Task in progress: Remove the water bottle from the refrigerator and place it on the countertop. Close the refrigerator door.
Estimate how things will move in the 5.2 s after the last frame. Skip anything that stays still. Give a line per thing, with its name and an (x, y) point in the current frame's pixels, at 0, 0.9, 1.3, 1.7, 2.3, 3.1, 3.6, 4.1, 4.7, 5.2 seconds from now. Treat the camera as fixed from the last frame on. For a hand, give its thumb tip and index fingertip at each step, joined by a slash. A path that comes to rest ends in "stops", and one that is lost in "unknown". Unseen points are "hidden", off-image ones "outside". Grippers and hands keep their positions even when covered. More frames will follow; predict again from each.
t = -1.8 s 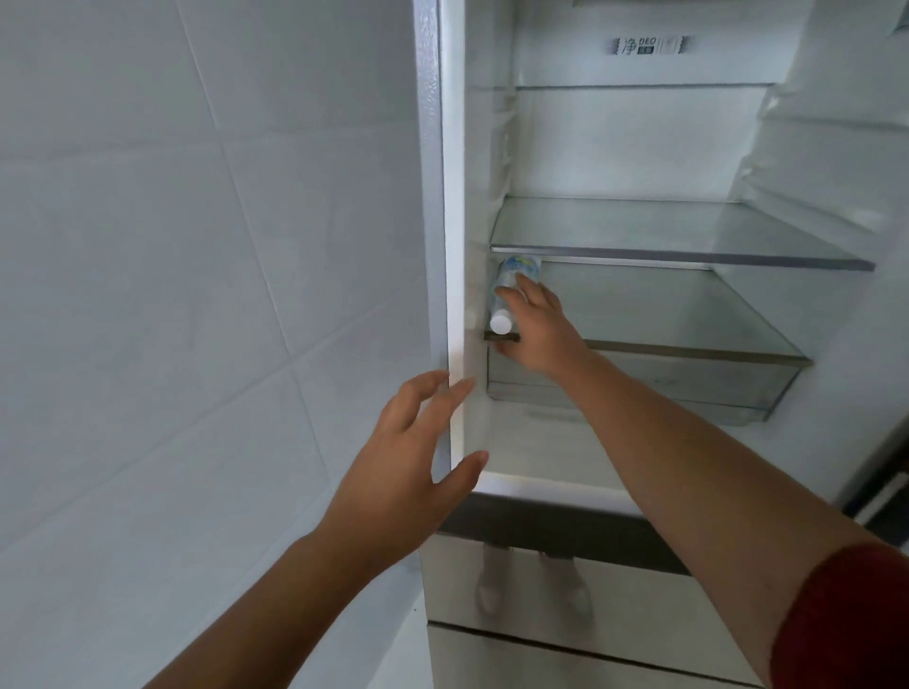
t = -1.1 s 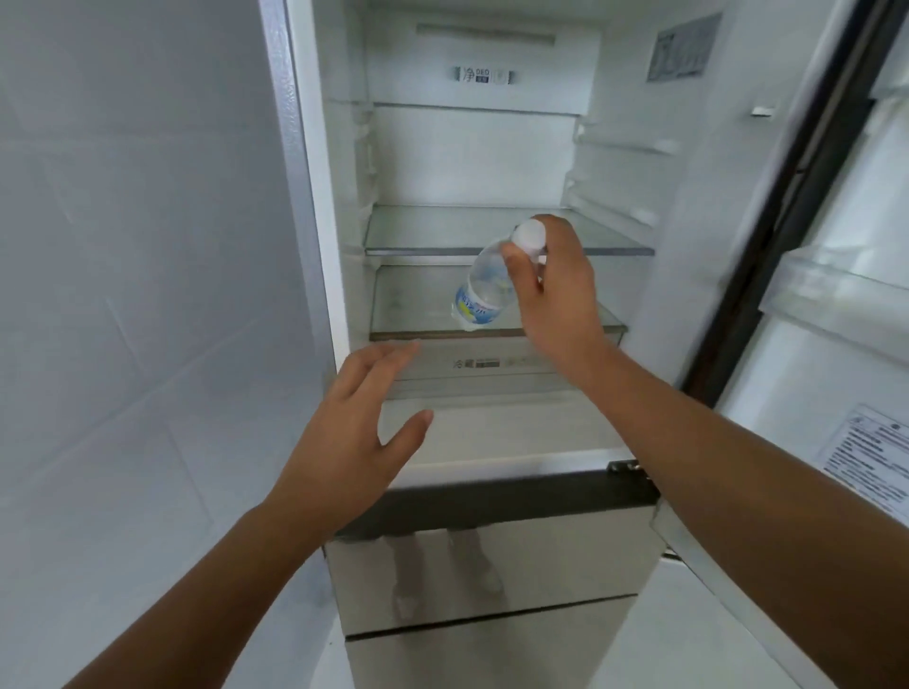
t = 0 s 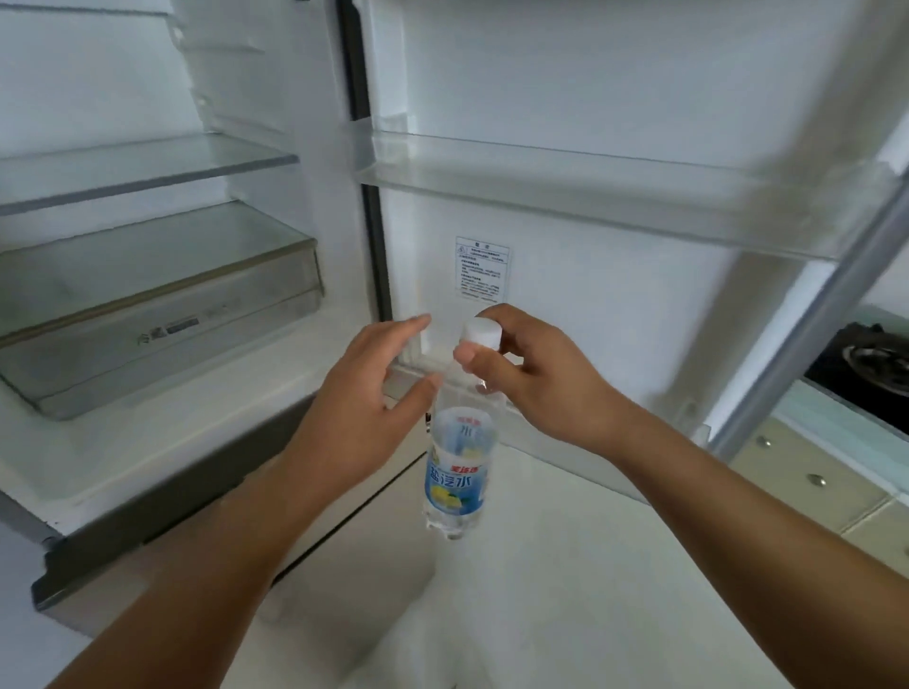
clear water bottle with blue label: (463, 438) hidden outside outside outside outside outside outside outside hidden
left hand: (435, 370)/(430, 313) outside outside outside outside outside outside outside unknown
right hand: (455, 344)/(463, 346) outside outside outside outside outside outside outside unknown

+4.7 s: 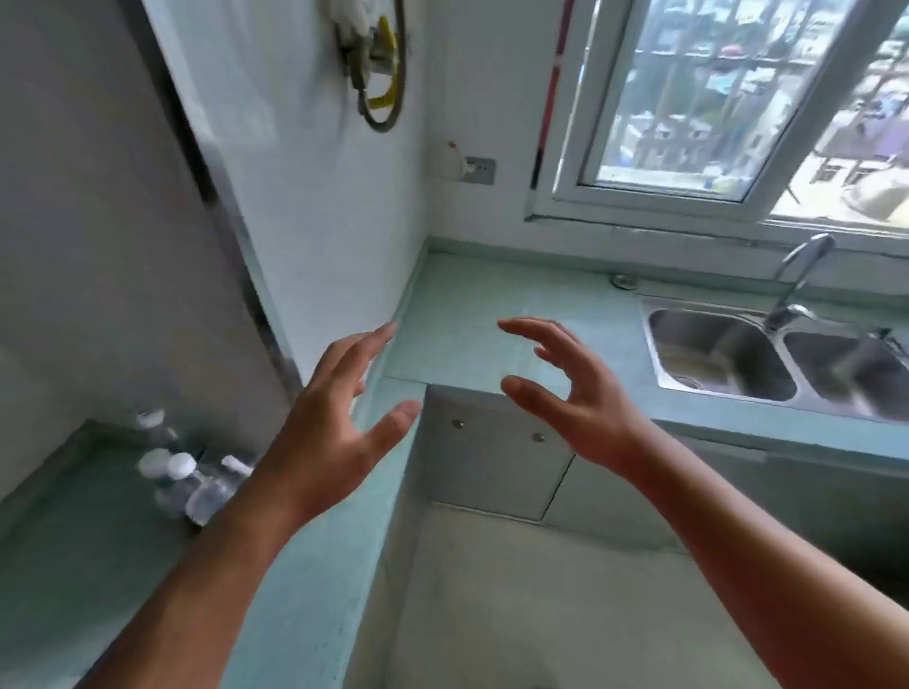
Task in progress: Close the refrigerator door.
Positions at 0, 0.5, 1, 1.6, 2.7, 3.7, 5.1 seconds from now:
left hand: (415, 405)/(397, 321) outside outside unknown
right hand: (505, 376)/(499, 323) outside outside unknown

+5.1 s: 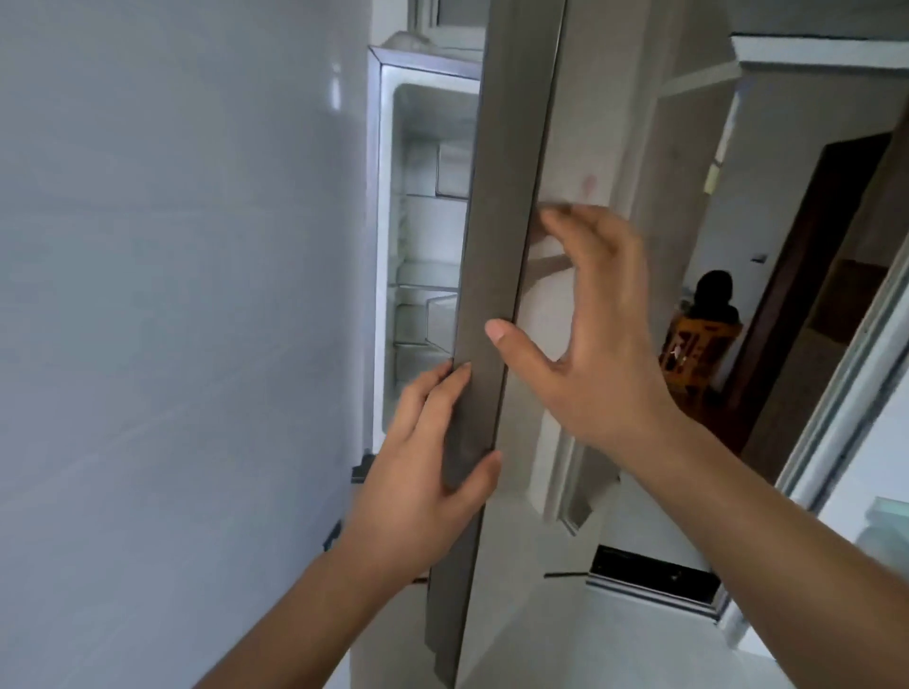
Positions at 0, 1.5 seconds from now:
upper refrigerator door: (533, 327) (465, 243)
left hand: (497, 453)/(468, 363) (353, 314)/(321, 270)
right hand: (496, 319)/(550, 220) (370, 276)/(368, 245)

